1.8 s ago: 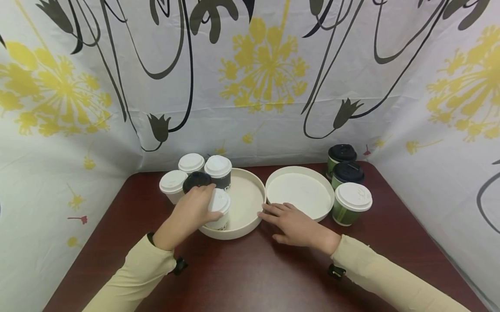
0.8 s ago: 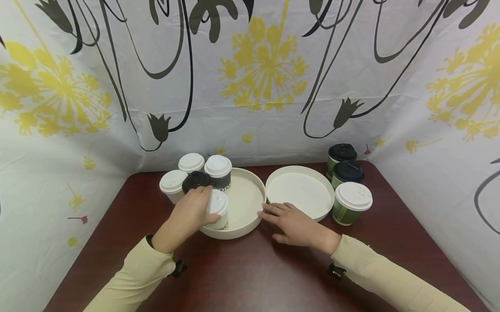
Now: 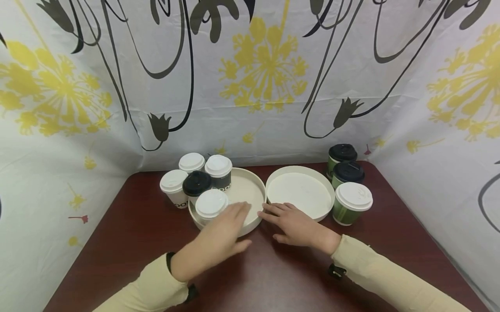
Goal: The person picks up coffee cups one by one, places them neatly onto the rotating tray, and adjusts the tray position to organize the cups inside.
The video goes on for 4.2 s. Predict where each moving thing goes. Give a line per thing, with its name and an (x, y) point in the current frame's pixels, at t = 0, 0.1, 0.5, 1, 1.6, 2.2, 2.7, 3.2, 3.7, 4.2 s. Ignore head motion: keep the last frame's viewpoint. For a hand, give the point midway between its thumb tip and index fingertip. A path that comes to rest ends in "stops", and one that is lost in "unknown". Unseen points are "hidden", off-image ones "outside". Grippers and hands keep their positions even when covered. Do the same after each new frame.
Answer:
white cup with white lid: (212, 209) (212, 209) (212, 209) (210, 209) (203, 205) (200, 202) (199, 198) (198, 195) stops
dark-sleeved cup with white lid: (220, 173) (220, 173) (220, 173) (221, 172) (228, 171) (235, 172) (237, 173) (241, 175) stops
white cup with black lid: (197, 186) (197, 186) (197, 186) (198, 183) (203, 178) (208, 175) (210, 174) (214, 173) stops
left hand: (253, 223) (258, 232) (258, 243) (255, 242) (240, 242) (229, 242) (223, 239) (217, 236) (208, 228) (179, 182)

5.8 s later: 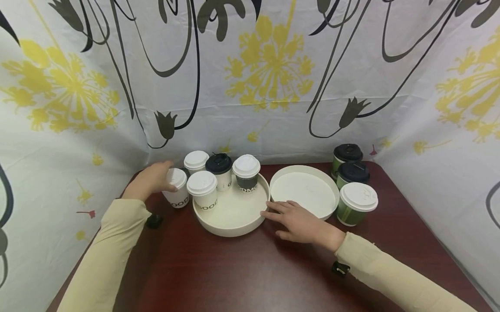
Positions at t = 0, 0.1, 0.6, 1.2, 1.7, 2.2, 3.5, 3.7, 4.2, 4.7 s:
white cup with white lid: (177, 188) (174, 191) (173, 202) (177, 211) (183, 212) (198, 210) (219, 203) (220, 204) stops
left hand: (179, 176) (177, 179) (177, 189) (181, 197) (188, 199) (200, 196) (223, 192) (224, 193) (224, 196) (224, 198)

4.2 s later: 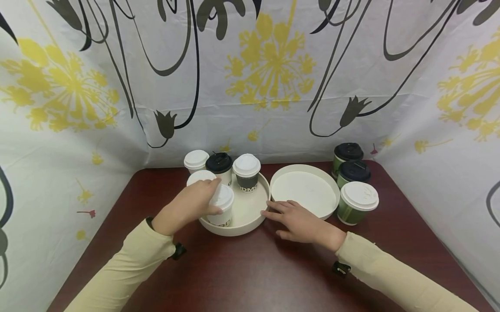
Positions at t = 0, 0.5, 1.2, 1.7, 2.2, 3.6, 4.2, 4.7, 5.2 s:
white cup with white lid: (202, 181) (202, 181) (202, 181) (202, 181) (202, 181) (204, 183) (205, 178) (207, 177) (211, 174)
white cup with white lid: (220, 205) (221, 207) (221, 208) (221, 208) (223, 208) (214, 206) (210, 204) (208, 203) (205, 199)
dark-sleeved cup with white lid: (247, 172) (247, 172) (247, 172) (247, 172) (247, 172) (250, 175) (252, 178) (253, 180) (255, 184)
white cup with black lid: (220, 169) (220, 169) (220, 169) (220, 169) (220, 169) (224, 169) (228, 168) (230, 168) (237, 168)
left hand: (224, 195) (225, 198) (226, 201) (225, 202) (237, 204) (249, 243) (240, 238) (234, 238) (226, 234)

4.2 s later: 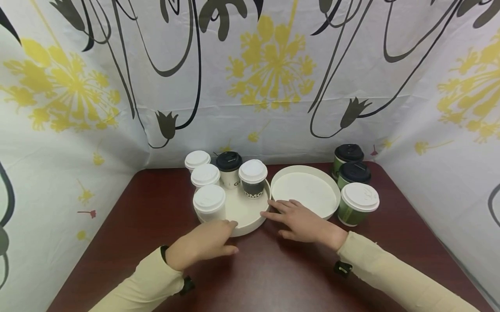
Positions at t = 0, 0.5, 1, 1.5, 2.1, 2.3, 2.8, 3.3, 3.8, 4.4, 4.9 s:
white cup with black lid: (229, 169) (231, 169) (236, 169) stops
left hand: (241, 239) (234, 239) (226, 234) (213, 185) (204, 155) (203, 156) (205, 159) (205, 161) (206, 161) (207, 161) (201, 161)

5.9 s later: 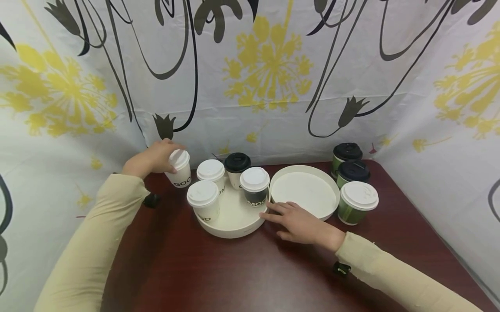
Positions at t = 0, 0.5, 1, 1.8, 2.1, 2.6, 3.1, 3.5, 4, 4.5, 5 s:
white cup with white lid: (179, 169) (177, 161) (193, 158) (227, 179) (232, 188) (235, 200) (237, 207) stops
left hand: (185, 160) (182, 151) (197, 147) (233, 173) (239, 184) (242, 196) (244, 203) stops

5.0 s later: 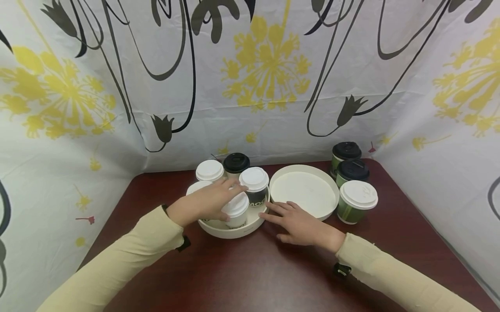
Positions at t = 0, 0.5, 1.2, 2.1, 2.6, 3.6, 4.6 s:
green cup with white lid: (355, 202) (355, 202) (353, 202) (355, 198) (349, 192) (311, 195) (308, 197)
left hand: (244, 204) (282, 227) (291, 219) (288, 220) (287, 221) stops
right hand: (272, 225) (295, 201) (357, 191) (360, 190) (354, 184) (315, 186) (312, 190)

